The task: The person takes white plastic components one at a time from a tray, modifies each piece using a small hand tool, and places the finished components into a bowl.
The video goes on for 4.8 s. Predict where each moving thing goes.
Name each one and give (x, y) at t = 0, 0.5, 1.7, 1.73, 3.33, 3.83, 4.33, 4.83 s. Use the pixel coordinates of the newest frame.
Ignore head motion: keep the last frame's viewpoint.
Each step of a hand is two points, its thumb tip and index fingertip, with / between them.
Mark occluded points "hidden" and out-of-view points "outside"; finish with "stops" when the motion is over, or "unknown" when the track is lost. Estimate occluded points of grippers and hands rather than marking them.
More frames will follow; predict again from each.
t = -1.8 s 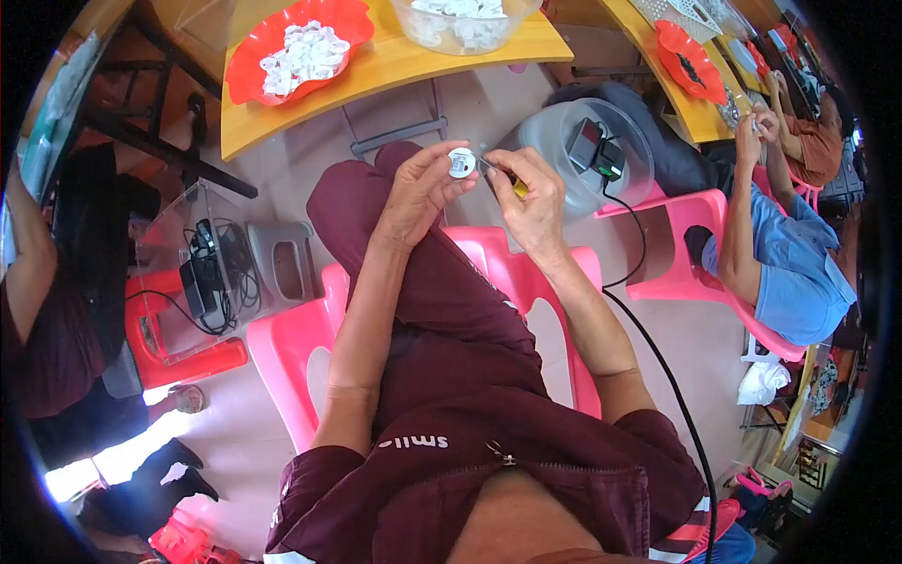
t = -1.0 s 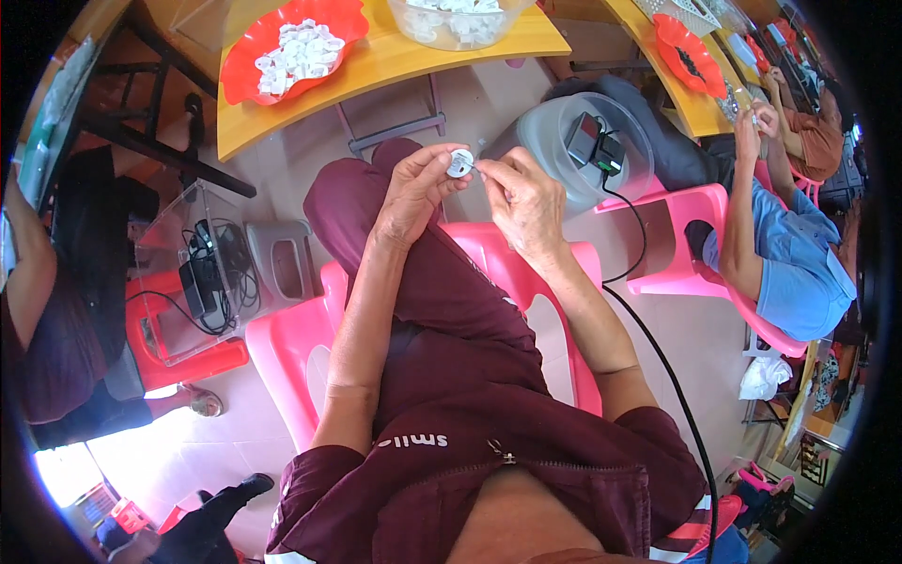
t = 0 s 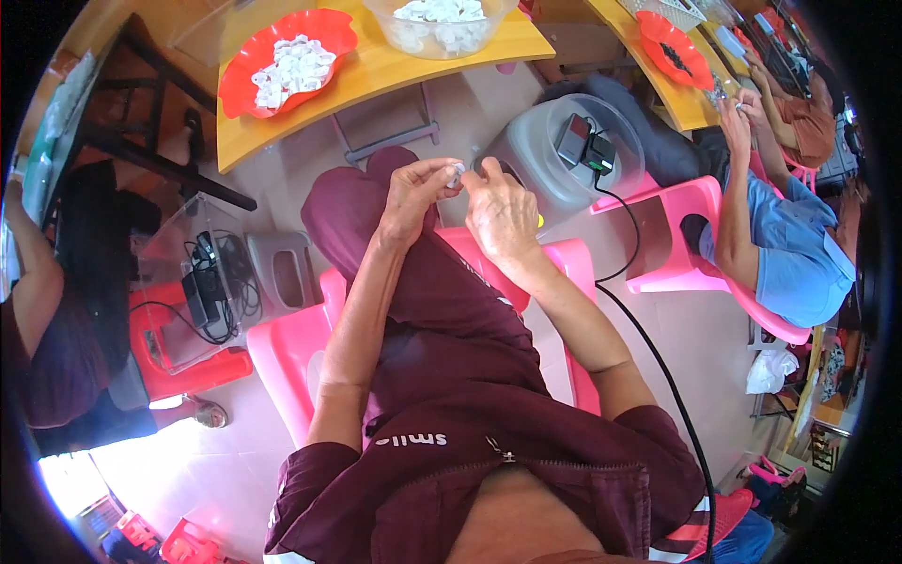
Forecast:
left hand: (454, 172)/(461, 166) (432, 156)/(446, 150) (443, 172)/(447, 150) (443, 172)/(447, 151) (432, 165)/(443, 152) (431, 164)/(446, 156) (434, 166)/(449, 156) (444, 174)/(455, 164)

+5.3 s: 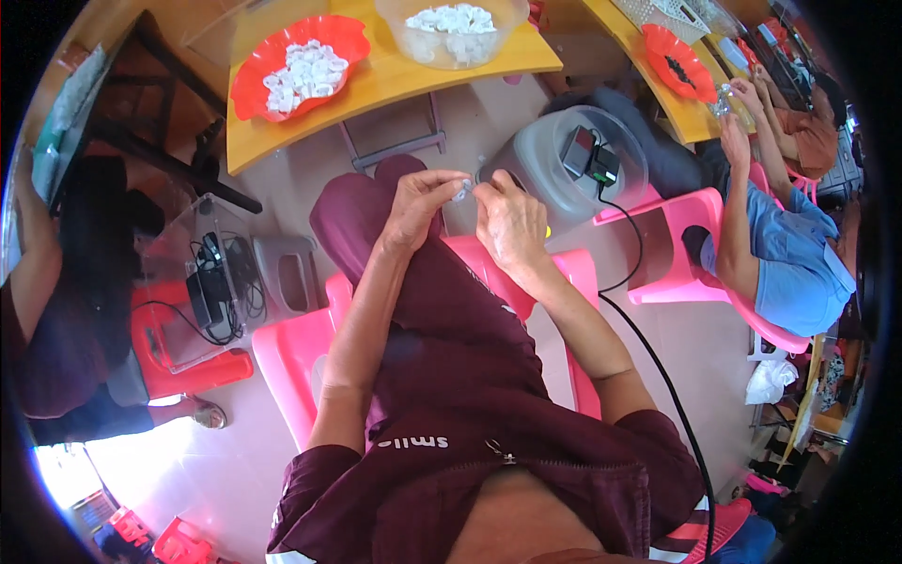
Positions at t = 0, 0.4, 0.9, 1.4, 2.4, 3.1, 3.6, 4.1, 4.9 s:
small yellow-handled hand tool: (475, 190) (475, 191) (476, 191) (471, 199) (466, 189) (505, 185) (507, 189) (505, 191) (498, 191)
round white plastic component: (461, 188) (441, 91) hidden hidden hidden hidden hidden hidden hidden
round white plastic component: hidden hidden hidden hidden (374, 84) (471, 182) (466, 185) (464, 179) (457, 182)
left hand: (461, 184)/(467, 177) (439, 77)/(442, 70) outside (275, 83)/(276, 76) (351, 79)/(368, 76) (450, 174)/(464, 165) (449, 180)/(460, 170) (450, 185)/(456, 166) (437, 174)/(457, 169)
right hand: (485, 198)/(482, 195) (484, 195)/(482, 190) (481, 197)/(480, 191) (477, 203)/(475, 197) (470, 196)/(468, 190) (477, 177)/(478, 176) (480, 178)/(474, 175) (475, 181)/(473, 174) (491, 172)/(480, 168)

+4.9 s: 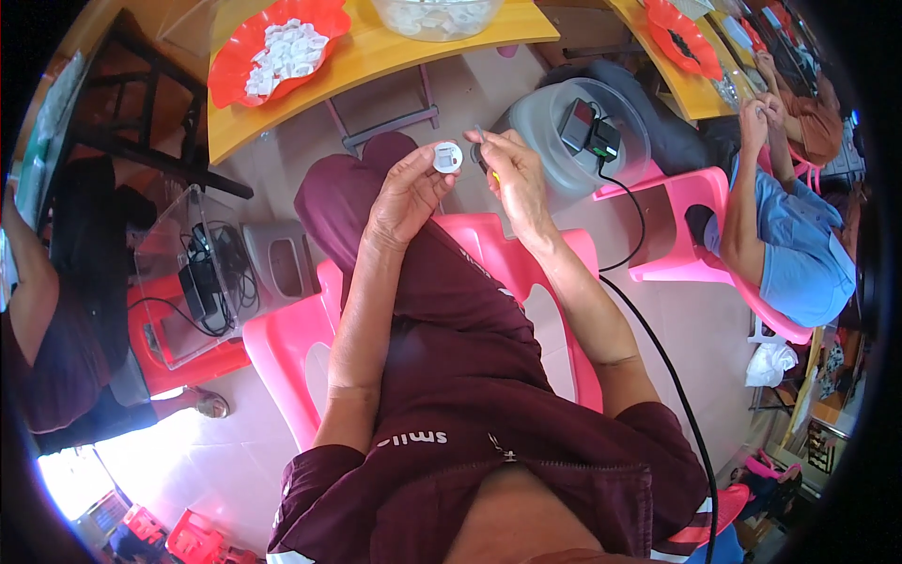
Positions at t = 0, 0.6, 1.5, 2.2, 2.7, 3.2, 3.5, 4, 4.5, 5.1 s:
small yellow-handled hand tool: (490, 166) (466, 160) (463, 162) (465, 162) (464, 161) (465, 164) (465, 162) (462, 164) (463, 160) (468, 154)
left hand: (425, 150)/(447, 144) (421, 148)/(441, 141) (428, 148)/(448, 147) (444, 156)/(458, 153) (432, 150)/(451, 147) stops
right hand: (483, 146)/(471, 142) (476, 165)/(465, 151) (475, 170)/(465, 162) (480, 173)/(470, 164) (480, 171)/(470, 161) (480, 174)/(471, 165) (475, 169)/(469, 159) (478, 177)/(467, 163) (483, 172)/(472, 162) (480, 162)/(475, 153)

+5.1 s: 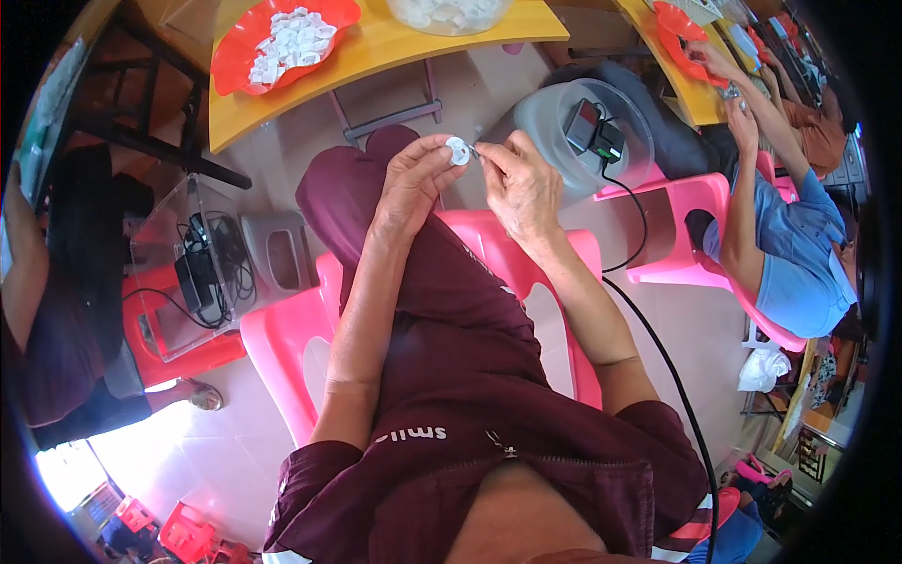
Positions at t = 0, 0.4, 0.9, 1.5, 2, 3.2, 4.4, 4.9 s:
small yellow-handled hand tool: (476, 151) (472, 158) (472, 161) (473, 161) (488, 173) (502, 167) (509, 163) (509, 170)
round white plastic component: (457, 151) (456, 151) (458, 154) (430, 58) hidden hidden hidden hidden
round white plastic component: hidden hidden hidden hidden hidden (417, 77) (472, 161) (456, 157)
left hand: (443, 150)/(450, 138) (448, 154)/(448, 138) (452, 158)/(451, 141) (430, 44)/(426, 39) outside (401, 88)/(402, 73) (460, 162)/(467, 144) (442, 160)/(453, 139)
right hand: (489, 160)/(483, 151) (484, 164)/(479, 157) (484, 172)/(477, 161) (486, 167)/(480, 158) (485, 169)/(482, 161) (484, 146)/(473, 148) (480, 152)/(476, 145) (500, 138)/(486, 132)

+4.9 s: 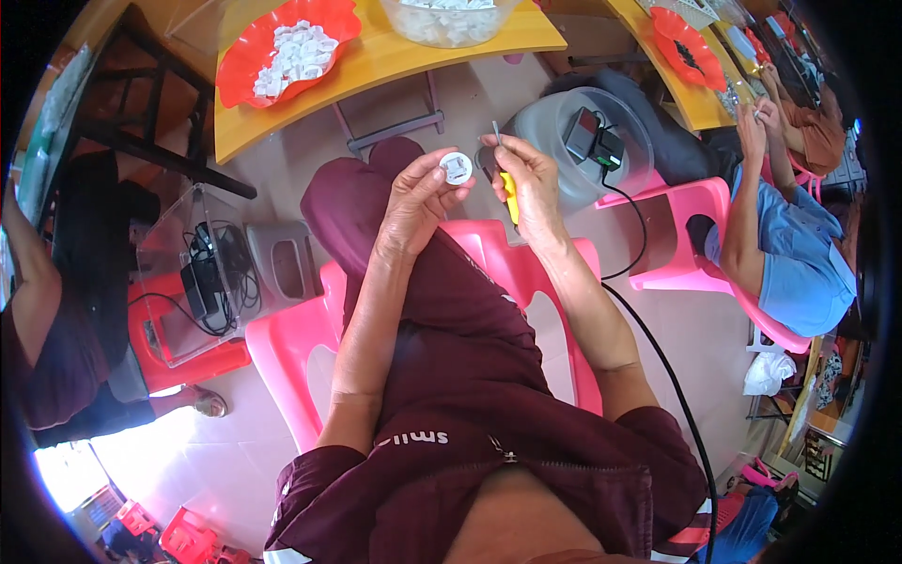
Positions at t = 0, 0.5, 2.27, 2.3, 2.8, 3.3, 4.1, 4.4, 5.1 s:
small yellow-handled hand tool: (507, 179) (499, 178) (499, 168) (498, 168) (498, 170) (499, 171) (488, 164) (495, 170) (500, 183)
round white plastic component: (455, 168) (457, 170) (465, 176) (465, 176) (464, 179) (466, 175) (452, 164) (440, 152) (428, 147)
left hand: (441, 170)/(452, 150) (445, 176)/(450, 150) (448, 171)/(456, 163) (449, 171)/(457, 163) (449, 173)/(458, 166) (453, 178)/(458, 159) (448, 173)/(444, 151) (436, 162)/(435, 133) (442, 167)/(423, 125)
right hand: (498, 148)/(484, 142) (489, 153)/(477, 143) (473, 166)/(473, 163) (472, 167)/(472, 163) (470, 167)/(469, 165) (472, 166)/(470, 162) (484, 162)/(475, 146) (481, 164)/(474, 144) (494, 175)/(477, 146)

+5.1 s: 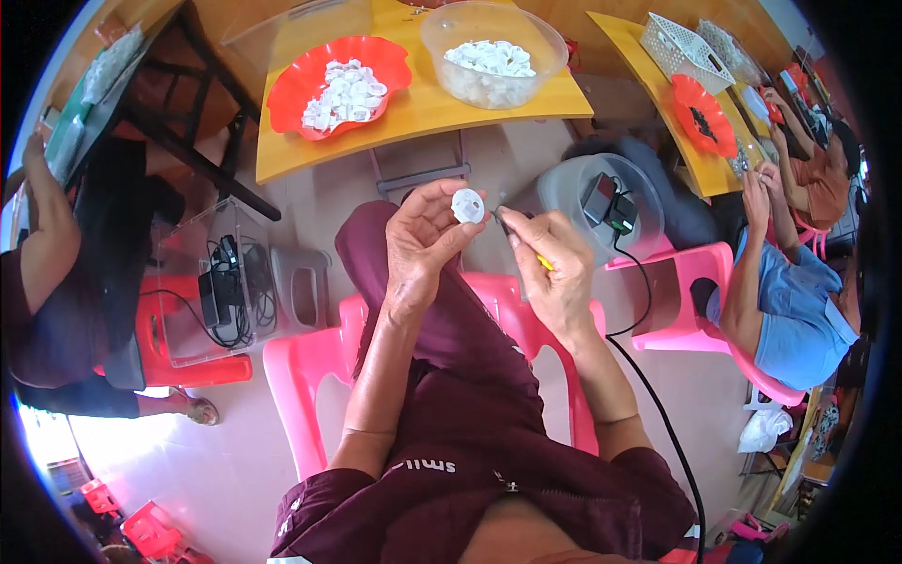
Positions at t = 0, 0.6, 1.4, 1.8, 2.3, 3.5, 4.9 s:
round white plastic component: (468, 206) (483, 216) (484, 218) (485, 220) (487, 220) (501, 233) (500, 240)
left hand: (479, 226)/(465, 185) (490, 237)/(480, 192) (490, 233)/(485, 197) (492, 235)/(487, 198) (493, 237)/(489, 200) (503, 249)/(503, 212) (492, 239)/(510, 225)
right hand: (522, 238)/(511, 210) (519, 249)/(509, 220) (518, 248)/(508, 220) (520, 255)/(511, 222) (535, 264)/(526, 231) (550, 266)/(540, 237) (541, 263)/(531, 240)

